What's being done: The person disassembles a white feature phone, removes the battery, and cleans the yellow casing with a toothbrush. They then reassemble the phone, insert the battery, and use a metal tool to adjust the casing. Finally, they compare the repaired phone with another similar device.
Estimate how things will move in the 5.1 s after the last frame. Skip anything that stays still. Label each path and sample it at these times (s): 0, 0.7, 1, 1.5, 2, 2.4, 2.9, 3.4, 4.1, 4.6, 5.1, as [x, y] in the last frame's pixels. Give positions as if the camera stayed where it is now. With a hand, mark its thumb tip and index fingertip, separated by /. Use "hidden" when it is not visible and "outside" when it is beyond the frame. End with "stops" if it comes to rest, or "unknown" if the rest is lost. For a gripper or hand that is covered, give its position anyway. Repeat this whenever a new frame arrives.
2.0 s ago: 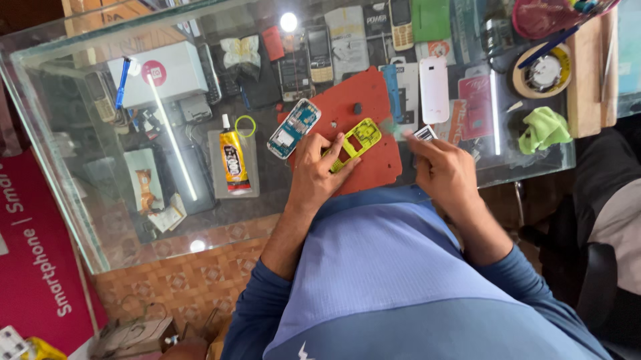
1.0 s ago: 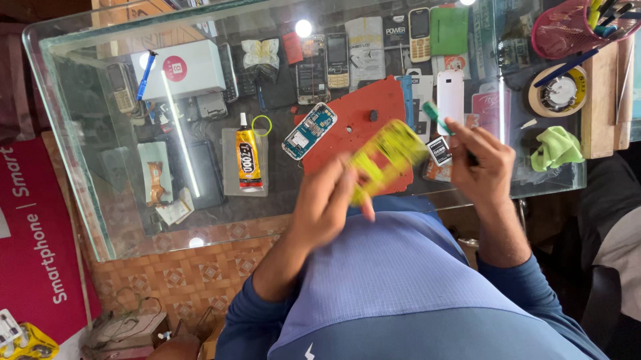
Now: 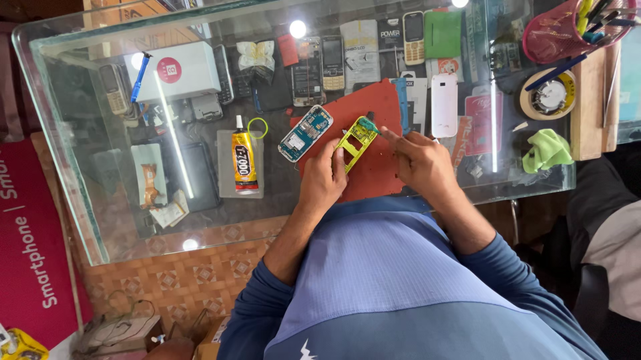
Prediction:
yellow phone casing: [356, 143] [353, 134] [349, 135] [350, 155] [346, 151] [341, 149] [345, 151] [358, 161] [359, 161] [360, 158] [354, 150]
green toothbrush: [386, 135] [375, 144] [371, 137] [368, 133] [360, 145] [380, 163] [382, 165] [505, 104] [489, 121] stops
small black phone component: [371, 115] [371, 115] [371, 115] [371, 115] [371, 115] [371, 115] [371, 115] [371, 115] [365, 128] [362, 137] [353, 133]
left hand: [343, 151]/[345, 144] [342, 144]/[342, 142] [345, 146]/[351, 153] [338, 145]/[333, 134] [336, 140]/[326, 129] [332, 140]/[324, 130] [335, 143]/[324, 130] [352, 150]/[340, 129] [316, 129]/[294, 94] [348, 145]/[336, 140] [347, 142]/[340, 121]
right hand: [402, 150]/[382, 128] [366, 152]/[368, 140] [362, 147]/[361, 137] [368, 144]/[357, 118] [366, 155]/[352, 131] [398, 180]/[383, 157] [393, 187]/[381, 161] [474, 124]/[502, 93] [366, 111]/[365, 104] [365, 143]/[367, 133] [358, 140]/[355, 126]

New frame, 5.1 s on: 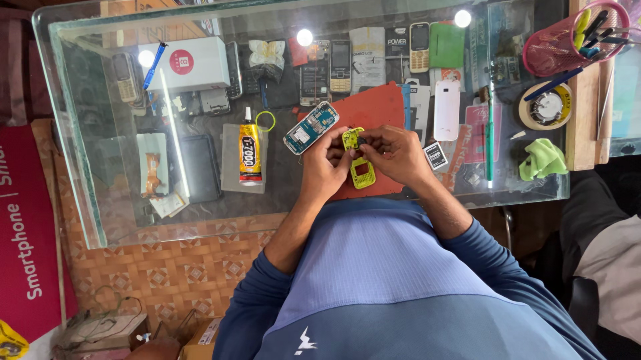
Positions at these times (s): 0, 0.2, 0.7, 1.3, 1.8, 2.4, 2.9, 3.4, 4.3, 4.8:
yellow phone casing: [359, 158] [360, 158] [362, 158] [362, 158] [363, 160] [362, 159] [365, 160] [366, 162] [376, 142] [382, 129]
small black phone component: [361, 141] [362, 141] [362, 142] [360, 142] [360, 140] [360, 141] [362, 144] [362, 137] [363, 125] [362, 114]
left hand: [353, 150]/[348, 129] [354, 149]/[350, 128] [355, 149]/[351, 128] [356, 148]/[354, 129] [354, 150]/[356, 131] [354, 149]/[356, 130] [360, 147]/[359, 135] [362, 147]/[364, 136] [334, 131]/[309, 100] [326, 130]/[313, 111]
right hand: [363, 148]/[361, 135] [363, 148]/[365, 135] [364, 148]/[362, 134] [361, 151]/[359, 133] [363, 148]/[360, 131] [366, 144]/[365, 129] [366, 141]/[366, 137] [367, 136]/[367, 139] [384, 133]/[377, 129] [395, 128]/[380, 110]

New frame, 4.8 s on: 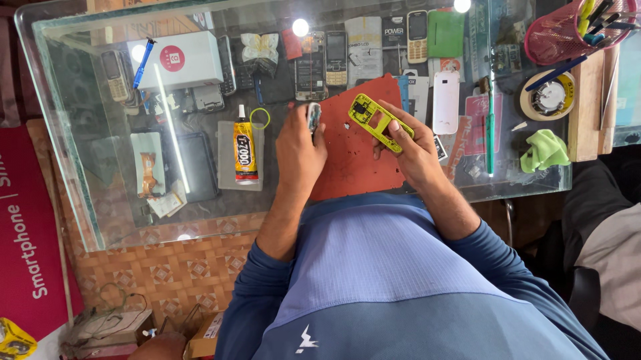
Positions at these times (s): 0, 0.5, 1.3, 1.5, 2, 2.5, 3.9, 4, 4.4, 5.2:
yellow phone casing: [381, 123] [357, 135] [356, 147] [358, 148] [357, 149] [364, 149] stops
white phone body with circuit board: [314, 120] [346, 141] [353, 148] [355, 149] [354, 150] [360, 147] [355, 150] stops
left hand: [323, 124]/[309, 105] [322, 117]/[353, 105] [330, 120]/[374, 127] [333, 123]/[373, 127] [333, 124]/[373, 129] [356, 139]/[374, 128] [323, 129]/[370, 117] [323, 128]/[370, 117] [325, 127]/[371, 117] [330, 127]/[371, 129]
right hand: [394, 121]/[378, 103] [365, 153]/[351, 122] [351, 189]/[357, 115] [352, 187]/[358, 115] [351, 190]/[357, 116] [356, 179]/[368, 123] [354, 191]/[362, 120] [353, 188]/[361, 119] [354, 187]/[361, 121] [357, 191]/[370, 123]

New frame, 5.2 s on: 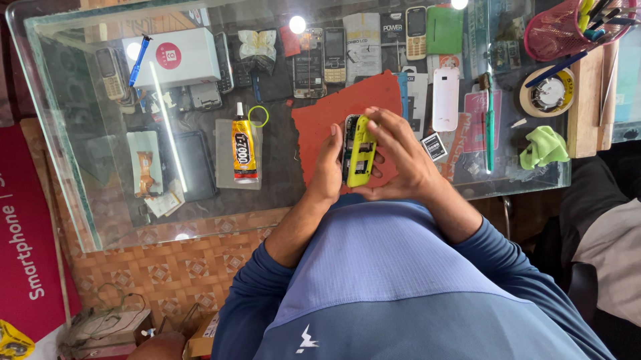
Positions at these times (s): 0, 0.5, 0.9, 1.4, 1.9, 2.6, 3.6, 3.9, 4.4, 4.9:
yellow phone casing: [362, 151] [395, 125] [375, 124] [379, 127] [379, 127] [384, 118] [393, 120] [393, 116] [367, 141] [367, 165]
white phone body with circuit board: [350, 149] [350, 150] [340, 152] [354, 155] [353, 157] [336, 151] [337, 139] [339, 136] [340, 130] [340, 130]
small black phone component: hidden hidden hidden [359, 136] hidden hidden [390, 120] [389, 123] [387, 130] [385, 138]
left hand: [329, 127]/[370, 128] [346, 128]/[365, 123] [334, 132]/[353, 129] [334, 136]/[365, 136] [333, 133]/[365, 140] [329, 134]/[339, 128] [334, 137]/[325, 107] [336, 134]/[324, 108] [361, 136]/[359, 114] [370, 151]/[370, 123]
right hand: [356, 191]/[369, 122] [408, 152]/[397, 91] [377, 160]/[375, 108] [361, 146]/[359, 127] [366, 145]/[370, 125] [389, 127]/[391, 108] [390, 120]/[404, 112] [382, 134]/[409, 112] [365, 161]/[375, 128] [390, 140]/[391, 138]

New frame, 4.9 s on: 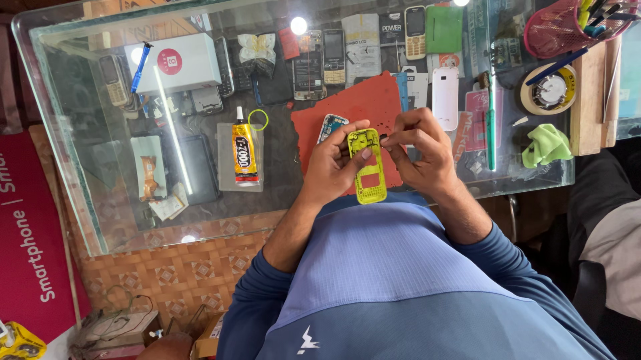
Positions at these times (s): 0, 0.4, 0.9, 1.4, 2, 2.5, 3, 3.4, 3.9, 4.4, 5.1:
yellow phone casing: [367, 166] [371, 163] [374, 162] [370, 161] [374, 162] [376, 159] [376, 163] [376, 160] [339, 157] [367, 127] [364, 137]
small black phone component: [384, 139] [378, 140] [369, 139] [368, 138] [374, 141] [375, 142] [372, 138] [372, 139] hidden hidden hidden
left hand: [369, 152]/[368, 124] [365, 150]/[368, 120] [368, 153]/[369, 119] [365, 150]/[369, 122] [373, 150]/[369, 135] [371, 151]/[369, 133] [369, 148]/[370, 130] [367, 146]/[370, 131] [333, 139]/[356, 114] [339, 128]/[326, 100] [329, 121]/[338, 110]
right hand: [389, 140]/[389, 138] [381, 145]/[385, 136] [376, 148]/[375, 143] [373, 147]/[381, 133] [379, 148]/[380, 140] [375, 147]/[377, 139] [390, 146]/[378, 136] [378, 144]/[379, 134] [356, 176]/[377, 133] [361, 158]/[376, 107] [359, 163]/[370, 119]

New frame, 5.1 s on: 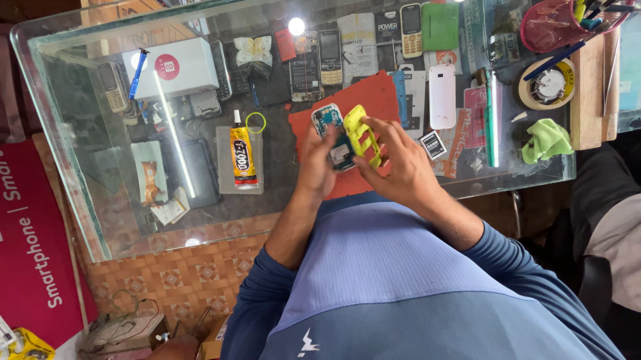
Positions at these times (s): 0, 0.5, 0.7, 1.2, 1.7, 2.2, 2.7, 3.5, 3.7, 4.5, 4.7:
yellow phone casing: [363, 137] [358, 136] [356, 136] [355, 136] [363, 158] [369, 166] [380, 155] [384, 137] [384, 145] [374, 167] [366, 157]
white phone body with circuit board: [334, 138] [344, 140] [341, 142] [339, 143] [353, 157] [362, 162] [374, 152] [376, 133] [377, 141] [368, 161] [358, 148]
left hand: [327, 121]/[336, 110] [326, 124]/[354, 102] [328, 124]/[354, 100] [332, 128]/[355, 103] [366, 163]/[368, 154] [373, 169]/[372, 161] [367, 162]/[368, 152] [357, 153]/[356, 133] [357, 159]/[357, 138] [369, 172]/[368, 153] [357, 166]/[366, 131]
right hand: [358, 163]/[367, 118] [355, 158]/[359, 116] [355, 157]/[359, 116] [351, 157]/[357, 121] [367, 163]/[367, 145] [376, 167]/[383, 157] [375, 158]/[378, 148] [408, 129]/[404, 122] [406, 133]/[402, 128] [375, 172]/[384, 155] [369, 165]/[383, 154]

